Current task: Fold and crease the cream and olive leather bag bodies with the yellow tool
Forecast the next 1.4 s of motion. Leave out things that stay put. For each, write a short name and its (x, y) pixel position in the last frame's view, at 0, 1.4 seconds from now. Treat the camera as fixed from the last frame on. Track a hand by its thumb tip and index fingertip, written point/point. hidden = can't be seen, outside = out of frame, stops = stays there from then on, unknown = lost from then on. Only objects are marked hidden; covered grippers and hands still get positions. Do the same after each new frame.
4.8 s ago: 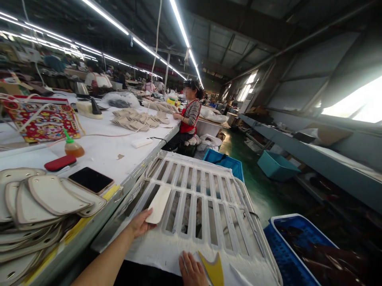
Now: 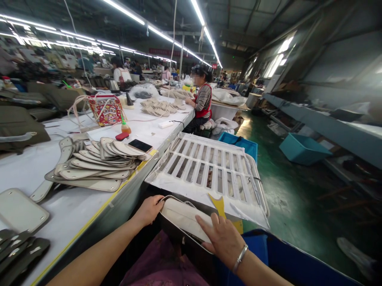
olive leather bag body: (186, 238) (184, 219)
left hand: (164, 202)/(168, 202) (188, 237)/(202, 226)

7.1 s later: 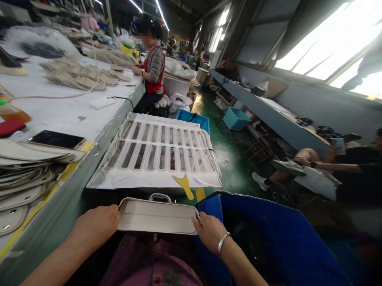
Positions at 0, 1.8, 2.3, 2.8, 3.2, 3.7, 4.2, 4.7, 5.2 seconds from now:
cream rounded rectangular panel: (158, 218) (167, 216) (167, 216) (167, 216) (167, 217) (167, 217) (159, 216) (156, 216) (155, 216)
olive leather bag body: (158, 221) (166, 218) (166, 219) (166, 219) (166, 220) (166, 219) (159, 218) (157, 217) (155, 214)
left hand: (116, 212)/(114, 220) (120, 208)/(115, 219) (119, 199)/(117, 219) (120, 209)/(116, 220) (123, 211)/(116, 218) (126, 207)/(115, 214) (130, 210)/(116, 216) (129, 210)/(120, 217) (179, 232)/(186, 219)

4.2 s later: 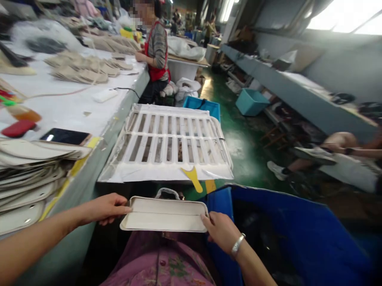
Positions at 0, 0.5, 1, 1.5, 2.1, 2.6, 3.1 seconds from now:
olive leather bag body: (165, 217) (163, 216) (162, 211) (161, 211) (160, 210) (160, 211) (166, 224)
left hand: (136, 209)/(123, 213) (135, 209)/(127, 215) (187, 232)/(195, 219) (187, 231)/(194, 218) (188, 230)/(195, 216) (187, 237)/(198, 218) (128, 208)/(121, 208)
right hand: (205, 215)/(211, 230) (204, 214)/(207, 229) (205, 213)/(208, 228) (205, 208)/(206, 225) stops

